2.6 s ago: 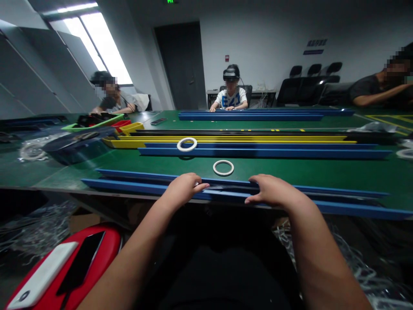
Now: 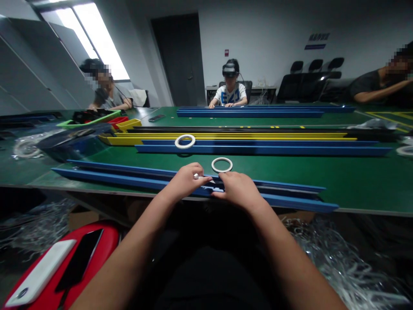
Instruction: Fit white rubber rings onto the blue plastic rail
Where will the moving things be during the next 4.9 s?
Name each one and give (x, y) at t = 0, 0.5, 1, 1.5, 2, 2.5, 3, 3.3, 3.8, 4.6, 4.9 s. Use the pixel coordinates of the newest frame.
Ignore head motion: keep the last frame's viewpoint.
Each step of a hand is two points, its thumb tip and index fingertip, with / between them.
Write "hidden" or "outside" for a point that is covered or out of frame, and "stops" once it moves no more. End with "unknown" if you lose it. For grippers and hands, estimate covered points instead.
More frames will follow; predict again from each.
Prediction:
blue plastic channel rail: (190, 185) (187, 186) (182, 186) (167, 182) (164, 182) (164, 181) (163, 180) (162, 181) (159, 181) (148, 179) (147, 179)
white tape backing strip: (199, 177) (210, 180) (208, 180) (189, 175) (202, 174) (213, 183) (214, 183) (212, 182) (213, 183) (196, 175) (198, 175)
left hand: (211, 178)/(200, 182) (218, 181)/(213, 182) (216, 182)/(206, 185) (197, 174)/(188, 179) (215, 176)/(207, 177) (219, 184)/(215, 186) (222, 185)/(216, 186) (222, 184)/(215, 187) (222, 183)/(215, 186) (205, 173)/(202, 178) (206, 175)/(202, 178)
right hand: (214, 194)/(221, 180) (237, 198)/(239, 181) (232, 198)/(236, 183) (213, 195)/(219, 179) (218, 195)/(223, 178) (218, 196)/(223, 180) (219, 196)/(223, 180) (219, 195)/(223, 180) (256, 199)/(257, 179) (224, 195)/(227, 179) (230, 194)/(232, 179)

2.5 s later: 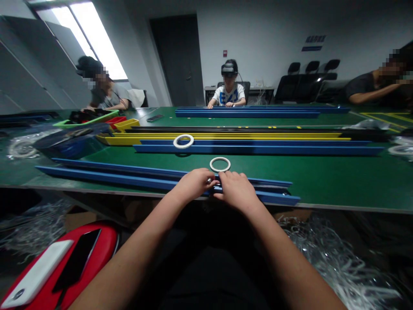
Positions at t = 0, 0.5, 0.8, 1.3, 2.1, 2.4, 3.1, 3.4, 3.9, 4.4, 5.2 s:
blue plastic channel rail: (163, 180) (162, 180) (161, 180) (157, 180) (146, 178) (145, 178) (146, 179) (145, 177) (137, 178) stops
white tape backing strip: (210, 182) (212, 181) (210, 181) (210, 181) (194, 174) (196, 174) (199, 164) (204, 166) (205, 169) (213, 173) (294, 183)
left hand: (217, 183)/(213, 185) (219, 184)/(214, 185) (220, 183)/(213, 186) (220, 182)/(213, 185) (203, 172)/(200, 177) (204, 174)/(200, 177) (197, 155)/(205, 160) (200, 163)/(202, 156) (208, 167)/(208, 157) (210, 177)/(215, 156) (206, 177)/(217, 168)
right hand: (216, 195)/(221, 179) (217, 194)/(221, 179) (217, 194)/(221, 179) (253, 197)/(254, 178) (221, 193)/(224, 178) (228, 192)/(229, 178) (227, 193)/(229, 179) (218, 186)/(219, 176) (200, 184)/(209, 159) (224, 172)/(220, 168) (311, 162)/(319, 162)

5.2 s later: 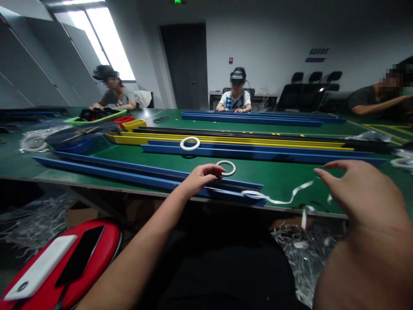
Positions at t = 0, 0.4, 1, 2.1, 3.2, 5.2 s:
blue plastic channel rail: (150, 177) (150, 177) (151, 176) (183, 182) (223, 188) (231, 157)
white tape backing strip: (300, 189) (267, 215) hidden hidden hidden hidden
left hand: (215, 179)/(225, 171) (216, 179)/(225, 173) (212, 174)/(219, 170) (179, 186)/(180, 169) (204, 195)/(202, 174) (200, 181)/(196, 152)
right hand: (318, 170)/(325, 170) (253, 189)/(251, 190) (231, 188)/(234, 180) (270, 197)/(273, 180) (226, 199)/(230, 193) (322, 167)/(356, 136)

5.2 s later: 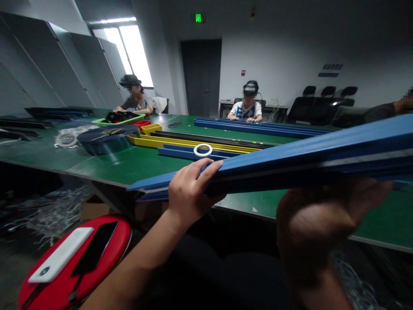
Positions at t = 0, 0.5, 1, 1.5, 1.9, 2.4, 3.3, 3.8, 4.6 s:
blue plastic channel rail: (258, 171) (275, 149) (284, 113) (250, 131) (230, 161) (222, 181) (234, 191) stops
left hand: (220, 188)/(221, 162) (243, 195)/(229, 166) (262, 217)/(249, 184) (235, 198)/(246, 179) (211, 173)/(210, 140) (215, 188)/(207, 164) (226, 196)/(215, 178) (227, 195)/(215, 178) (201, 190)/(194, 176)
right hand: (343, 187)/(376, 161) (261, 141)/(377, 106) (264, 125)/(377, 44) (245, 148)/(266, 96) (243, 180)/(237, 146) (249, 196)/(244, 173) (249, 195)/(248, 183) (252, 185)/(252, 186) (243, 198)/(252, 188)

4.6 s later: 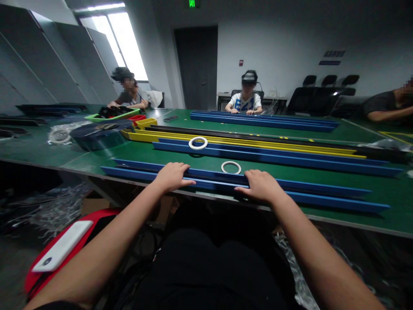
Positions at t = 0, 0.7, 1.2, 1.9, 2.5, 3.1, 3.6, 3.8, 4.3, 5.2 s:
blue plastic channel rail: (226, 183) (250, 187) (293, 194) (290, 195) (320, 201) (314, 201) (293, 194) (290, 192) stops
left hand: (195, 182)/(188, 168) (223, 187)/(211, 173) (272, 195)/(249, 182) (198, 184)/(196, 170) (237, 191)/(228, 175) (210, 185)/(210, 170) (200, 183)/(198, 170) (199, 183)/(196, 174) (200, 184)/(198, 176) (200, 184)/(199, 176)
right hand: (236, 188)/(245, 179) (229, 187)/(240, 177) (276, 186)/(279, 181) (210, 188)/(223, 174) (250, 193)/(259, 178) (224, 187)/(232, 174) (219, 186)/(230, 175) stops

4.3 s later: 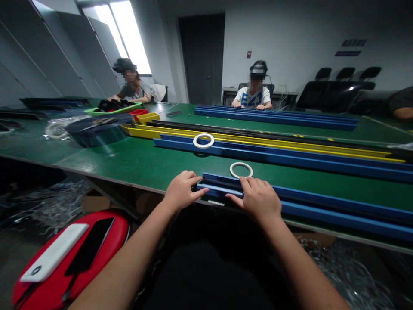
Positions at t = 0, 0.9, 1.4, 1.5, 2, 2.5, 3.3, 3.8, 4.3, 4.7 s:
left hand: (207, 190)/(205, 180) (207, 190)/(205, 180) (207, 190)/(205, 180) (207, 190)/(205, 180) (207, 190)/(205, 181) (207, 190)/(205, 183) (207, 190)/(206, 181) (207, 190)/(206, 181) (206, 190)/(209, 182) (205, 181)/(210, 183)

